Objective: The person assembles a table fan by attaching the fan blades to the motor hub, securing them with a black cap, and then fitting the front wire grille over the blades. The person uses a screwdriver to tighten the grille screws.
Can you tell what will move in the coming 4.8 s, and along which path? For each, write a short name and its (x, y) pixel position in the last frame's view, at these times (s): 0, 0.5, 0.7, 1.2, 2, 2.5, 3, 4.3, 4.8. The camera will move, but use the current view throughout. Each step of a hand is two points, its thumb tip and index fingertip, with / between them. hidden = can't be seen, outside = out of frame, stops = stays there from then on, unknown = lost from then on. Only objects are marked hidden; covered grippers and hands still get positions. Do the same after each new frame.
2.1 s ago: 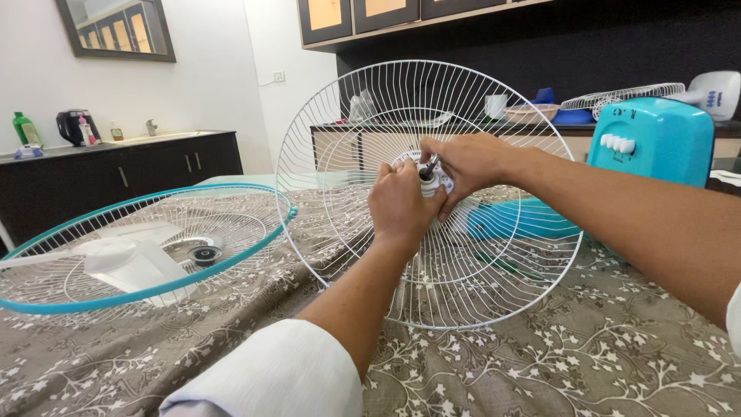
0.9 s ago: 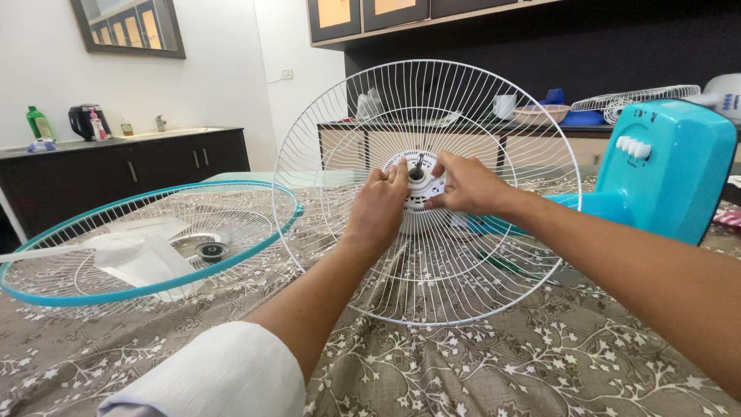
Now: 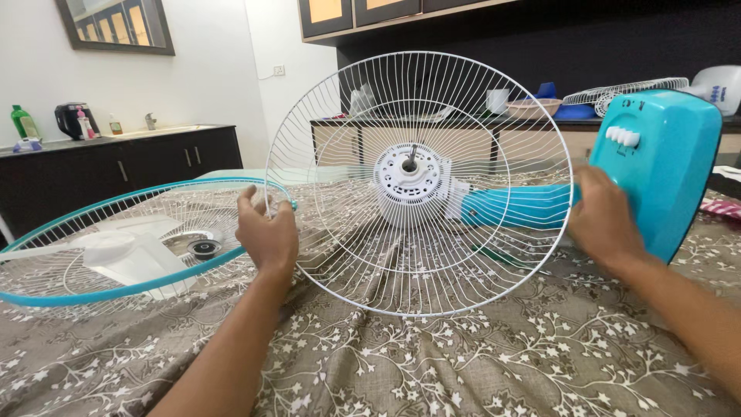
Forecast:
translucent white three-blade propeller: (118, 243) (118, 243) (118, 243) (118, 243) (118, 243) (118, 243) (118, 243) (135, 179) (278, 97)
left hand: (283, 208)/(254, 191) (271, 195)/(295, 191) (271, 195)/(296, 191) (270, 199)/(293, 194) (273, 200)/(297, 195) (276, 191)/(296, 198) (201, 191)/(200, 198) (149, 205)/(114, 193) (267, 164)/(246, 122)
right hand: (578, 194)/(568, 169) (535, 219)/(552, 180) (538, 221)/(561, 168) (543, 203)/(548, 176) (540, 201)/(537, 165) (569, 144)/(568, 120) (421, 222)/(412, 204) (405, 251)/(402, 226) (401, 223)/(410, 189)

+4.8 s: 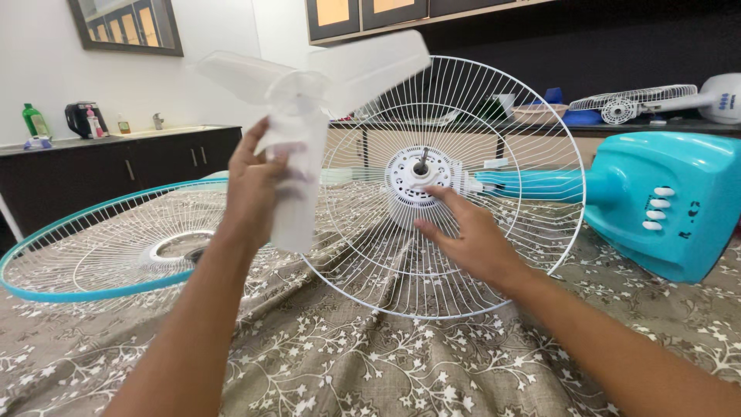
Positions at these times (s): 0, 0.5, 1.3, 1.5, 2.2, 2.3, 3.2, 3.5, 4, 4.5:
translucent white three-blade propeller: (298, 97) (409, 141) (452, 121) (450, 119) (428, 127) (428, 130) (426, 142) stops
left hand: (282, 164)/(262, 122) (369, 190)/(372, 145) (374, 185)/(345, 150) (382, 206)/(340, 160) (361, 198)/(332, 168) (361, 200)/(334, 174) (363, 215)/(336, 189) (365, 221)/(337, 194) (366, 217)/(340, 193) (359, 209)/(338, 182)
right hand: (415, 226)/(423, 193) (525, 149)/(552, 142) (484, 192)/(545, 151) (484, 194)/(547, 149) (458, 203)/(521, 157) (459, 204)/(520, 160) (462, 213)/(519, 163) (464, 216)/(518, 163) (470, 214)/(517, 154) (464, 220)/(515, 157)

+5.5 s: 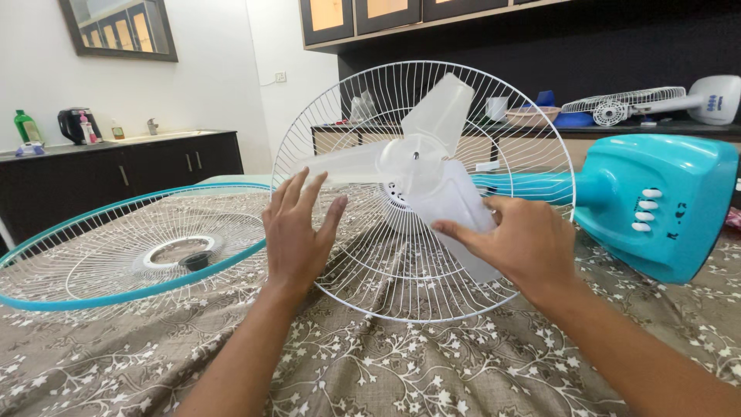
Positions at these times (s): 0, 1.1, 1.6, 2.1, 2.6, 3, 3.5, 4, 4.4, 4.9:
black blade cap: (196, 262) (196, 262) (196, 262) (196, 262) (206, 219) (211, 195) (389, 170) (413, 154) (411, 153) (411, 160)
left hand: (345, 201)/(322, 178) (341, 192)/(329, 183) (335, 188)/(310, 165) (242, 185)/(249, 187) (200, 263)/(195, 257) (220, 205)/(214, 204) (414, 159)/(388, 170) (423, 158)/(412, 147) (419, 157)/(410, 144) (421, 159)/(414, 149)
right hand: (439, 231)/(482, 213) (478, 193)/(507, 162) (502, 171)/(512, 180) (491, 178)/(499, 182) (480, 185)/(486, 190) (480, 188)/(489, 189) (489, 191)/(506, 160) (474, 198)/(477, 190) (470, 201)/(474, 191) (484, 207)/(477, 173)

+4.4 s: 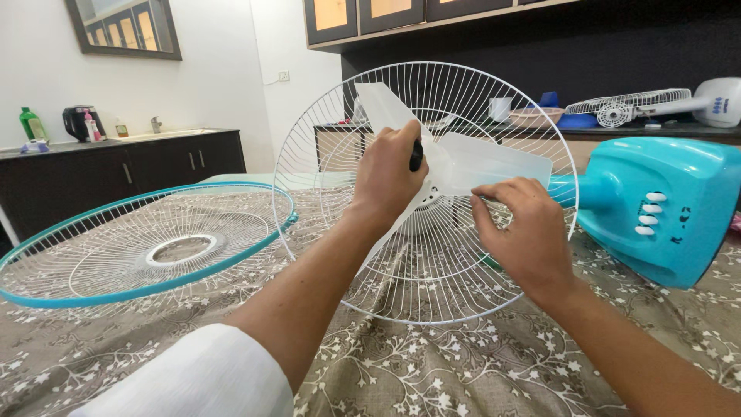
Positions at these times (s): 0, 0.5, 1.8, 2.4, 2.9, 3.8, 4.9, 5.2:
black blade cap: (415, 155) (414, 162) (445, 164) (417, 156) stops
left hand: (422, 159)/(412, 146) (424, 162)/(417, 151) (359, 195)/(337, 183) (354, 219)/(345, 219) stops
right hand: (473, 204)/(477, 194) (487, 210)/(480, 175) (439, 169)/(451, 147) (408, 160)/(421, 143) (414, 169)/(416, 139) (411, 177)/(430, 153) (403, 176)/(426, 151) (396, 173)/(425, 140)

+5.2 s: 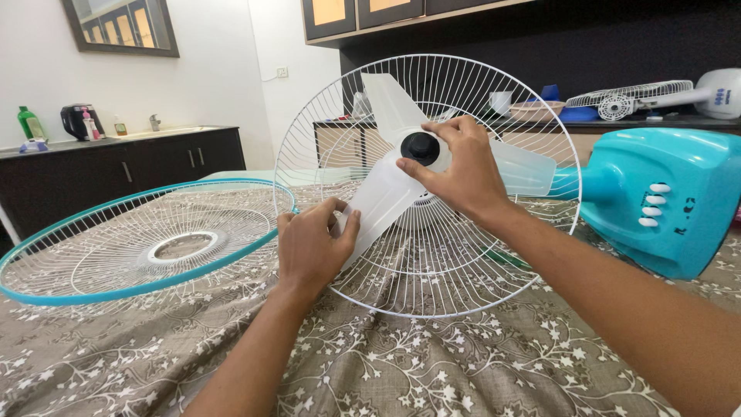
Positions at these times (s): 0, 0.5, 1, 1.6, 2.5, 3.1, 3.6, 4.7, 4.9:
right hand: (397, 166)/(427, 133) (415, 153)/(419, 121) (409, 158)/(422, 128) (430, 158)/(405, 141) (429, 152)/(405, 139) (424, 158)/(414, 138) (407, 160)/(426, 118) (407, 156)/(425, 139) (417, 157)/(418, 138)

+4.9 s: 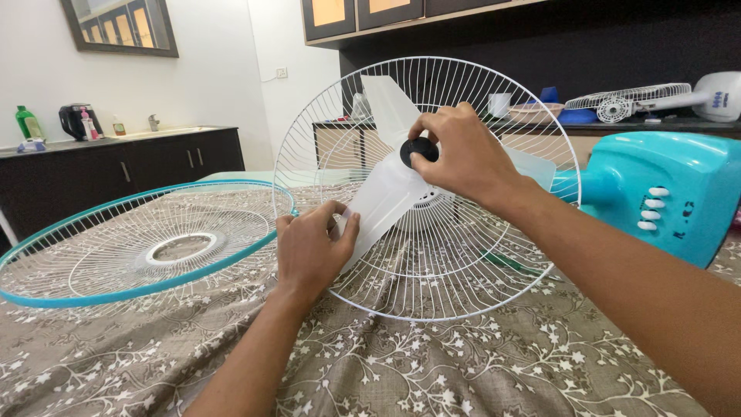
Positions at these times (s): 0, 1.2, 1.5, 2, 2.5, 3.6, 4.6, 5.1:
left hand: (357, 217)/(346, 218) (356, 218)/(345, 220) (357, 217)/(346, 218) (357, 217)/(346, 220) (357, 218)/(346, 219) (384, 218)/(347, 189) (422, 178)/(401, 144) (434, 169)/(424, 141)
right hand: (417, 159)/(418, 140) (417, 167)/(408, 162) (407, 153)/(422, 134) (420, 162)/(414, 147) (409, 153)/(423, 142) (408, 166)/(425, 139) (424, 167)/(405, 146) (411, 158)/(427, 140)

